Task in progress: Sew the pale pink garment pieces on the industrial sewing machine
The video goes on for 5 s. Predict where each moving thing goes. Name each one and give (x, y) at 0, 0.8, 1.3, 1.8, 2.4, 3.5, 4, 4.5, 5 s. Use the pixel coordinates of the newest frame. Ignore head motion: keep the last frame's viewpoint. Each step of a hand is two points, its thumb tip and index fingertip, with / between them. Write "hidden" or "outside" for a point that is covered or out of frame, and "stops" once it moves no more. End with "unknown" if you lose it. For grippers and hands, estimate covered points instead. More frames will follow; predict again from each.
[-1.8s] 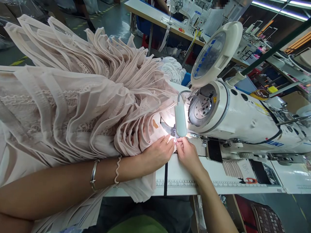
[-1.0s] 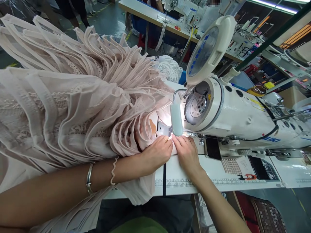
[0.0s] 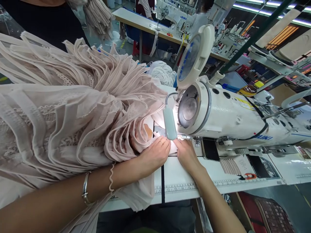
pale pink garment piece: (172, 148) (172, 147) (167, 148) (168, 148) (166, 149) (169, 149) (168, 149) stops
left hand: (164, 147)/(169, 144) (163, 144)/(167, 144) (162, 137)/(165, 141) unknown
right hand: (179, 144)/(168, 137) (178, 143)/(168, 137) (178, 144)/(169, 139) (179, 143)/(172, 139) (172, 145)/(171, 148) (180, 148)/(169, 145) stops

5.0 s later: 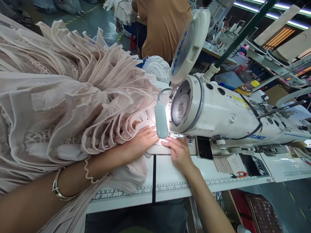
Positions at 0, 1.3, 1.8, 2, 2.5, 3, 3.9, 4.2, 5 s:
pale pink garment piece: (159, 148) (159, 147) (159, 148) (159, 147) (161, 147) (163, 147) (161, 146) (163, 146) (170, 146)
left hand: (157, 136)/(159, 142) (143, 140)/(146, 142) unknown
right hand: (174, 145)/(162, 144) (174, 141)/(166, 134) (174, 143)/(165, 142) (175, 144)/(165, 139) (174, 143)/(164, 137) (172, 143)/(164, 139) (171, 141)/(164, 139) (178, 136)/(175, 135) unknown

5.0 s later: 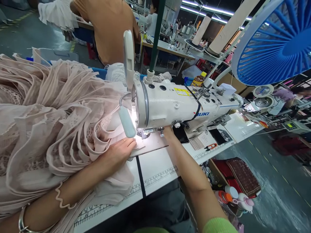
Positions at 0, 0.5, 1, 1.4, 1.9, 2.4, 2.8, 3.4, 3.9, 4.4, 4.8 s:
pale pink garment piece: hidden hidden hidden (129, 145) (141, 145) (141, 145) (141, 145) (133, 144) (130, 144) (131, 142) (142, 145)
left hand: (127, 147)/(132, 151) (128, 147)/(133, 151) (126, 149)/(139, 145) (136, 156)/(144, 150) (129, 151)/(139, 145) (130, 152)/(138, 146) (129, 152)/(139, 145) (129, 147)/(139, 142) (132, 153)/(141, 144) (135, 150)/(140, 148) (137, 148)/(139, 150)

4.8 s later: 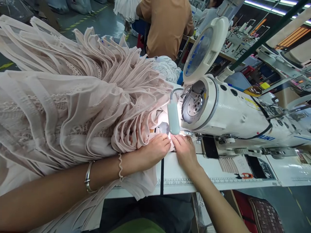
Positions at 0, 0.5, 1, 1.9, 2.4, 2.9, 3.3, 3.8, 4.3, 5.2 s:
left hand: (167, 144)/(167, 147) (167, 144)/(173, 141) (166, 142)/(170, 141) (163, 136)/(163, 141) (163, 131)/(166, 136) unknown
right hand: (176, 141)/(170, 135) (178, 139)/(170, 134) (179, 139)/(170, 134) (181, 141)/(170, 134) (181, 141)/(170, 135) (176, 141)/(172, 137) (172, 141)/(171, 144) (176, 141)/(171, 141) (177, 146)/(168, 142) (180, 144)/(169, 140)

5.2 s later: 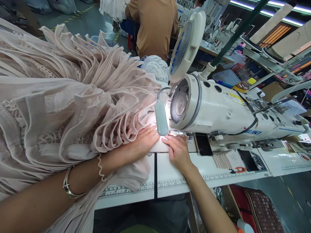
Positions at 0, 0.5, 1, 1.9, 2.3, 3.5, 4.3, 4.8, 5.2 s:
pale pink garment piece: (159, 145) (161, 145) (161, 145) (161, 144) (161, 145) (164, 144) (169, 144) hidden hidden
pale pink garment piece: hidden hidden hidden hidden hidden hidden hidden (152, 140) (162, 143)
left hand: (156, 135)/(161, 138) (155, 137)/(154, 143) (153, 138)/(152, 143) unknown
right hand: (173, 144)/(162, 140) (173, 142)/(162, 136) (174, 142)/(162, 133) (175, 139)/(166, 137) (175, 140)/(165, 134) (172, 139)/(163, 133) (190, 143)/(185, 138) (180, 148)/(176, 148) (169, 144)/(168, 148)

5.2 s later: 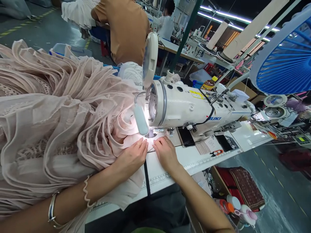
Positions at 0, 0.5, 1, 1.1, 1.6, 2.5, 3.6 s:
pale pink garment piece: (148, 143) (150, 143) (141, 141) (140, 141) (141, 139) (152, 145) (152, 144)
right hand: (155, 143)/(154, 147) (162, 140)/(157, 142) (153, 142)/(153, 142) (154, 141)/(153, 142) (152, 142)/(151, 142) (156, 139)/(149, 136) (160, 139)/(150, 136)

